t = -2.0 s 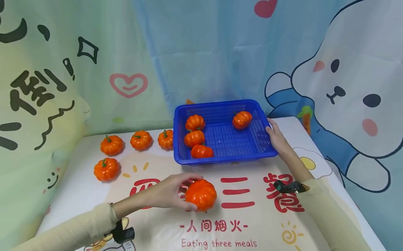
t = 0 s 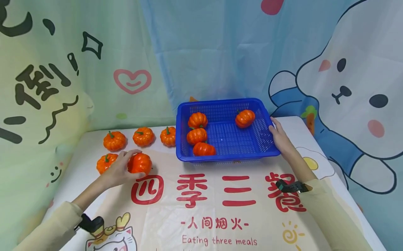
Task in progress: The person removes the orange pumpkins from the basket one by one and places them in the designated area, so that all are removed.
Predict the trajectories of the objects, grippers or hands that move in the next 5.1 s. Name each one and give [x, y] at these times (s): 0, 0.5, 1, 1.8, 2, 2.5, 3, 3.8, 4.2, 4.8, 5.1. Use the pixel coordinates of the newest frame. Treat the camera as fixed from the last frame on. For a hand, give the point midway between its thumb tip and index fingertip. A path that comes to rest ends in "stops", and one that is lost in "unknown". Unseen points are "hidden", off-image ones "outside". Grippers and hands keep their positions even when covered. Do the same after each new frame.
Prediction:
small orange pumpkin: [140, 165] [136, 163] [136, 160] [143, 158] stops
left hand: [150, 162] [148, 159] [142, 154] [148, 157] [149, 157] [158, 153] [185, 177] [203, 124] [206, 120] [205, 122] [207, 116]

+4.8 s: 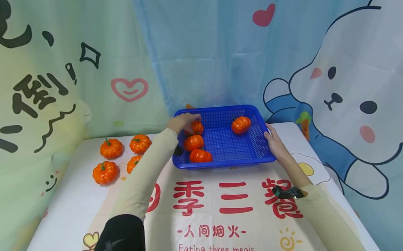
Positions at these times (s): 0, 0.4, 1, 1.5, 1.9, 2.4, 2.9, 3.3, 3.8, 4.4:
small orange pumpkin: [195, 128] [197, 120] [157, 166] [165, 182] [166, 169] stops
left hand: [202, 128] [204, 121] [162, 162] [169, 178] [170, 165] [170, 161] [167, 162] [169, 170] [188, 178] [199, 159]

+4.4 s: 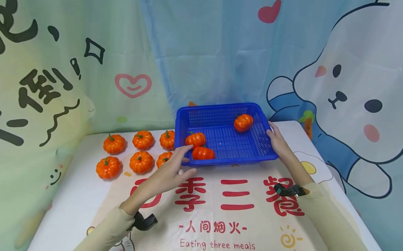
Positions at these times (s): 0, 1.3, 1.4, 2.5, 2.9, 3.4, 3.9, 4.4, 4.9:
small orange pumpkin: [243, 123] [244, 123] [244, 123] [238, 115] [212, 163] [196, 191] [110, 193] [102, 194] [99, 193]
left hand: [201, 156] [246, 119] [247, 119] [239, 116] [213, 163] [199, 192] [118, 193] [108, 194] [106, 192]

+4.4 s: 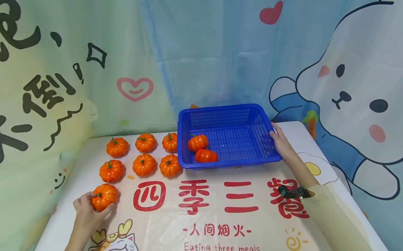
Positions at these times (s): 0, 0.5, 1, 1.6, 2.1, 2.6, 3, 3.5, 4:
small orange pumpkin: [198, 143] [198, 143] [198, 143] [198, 143] [198, 143] [198, 143] [202, 142] [202, 141] [208, 145]
left hand: [111, 197] [109, 195] [134, 196] [146, 199] [176, 181] [203, 132] [212, 137] [213, 135] [218, 141]

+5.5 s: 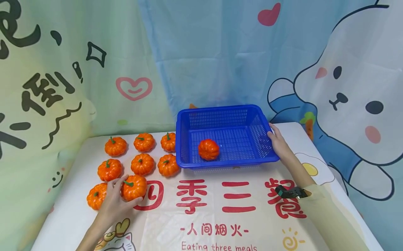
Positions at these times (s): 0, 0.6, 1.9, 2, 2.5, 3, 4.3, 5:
left hand: [143, 184] [146, 187] [161, 194] [161, 194] [167, 197] [170, 198] [193, 186] [220, 129]

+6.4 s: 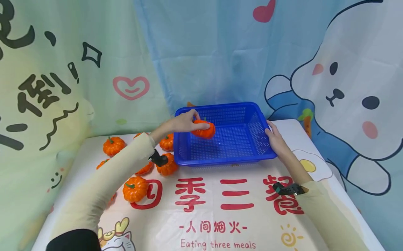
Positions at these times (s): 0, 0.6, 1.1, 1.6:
small orange pumpkin: [203, 129] [165, 183] [170, 189] [169, 189]
left hand: [207, 124] [173, 179] [177, 185] [175, 181]

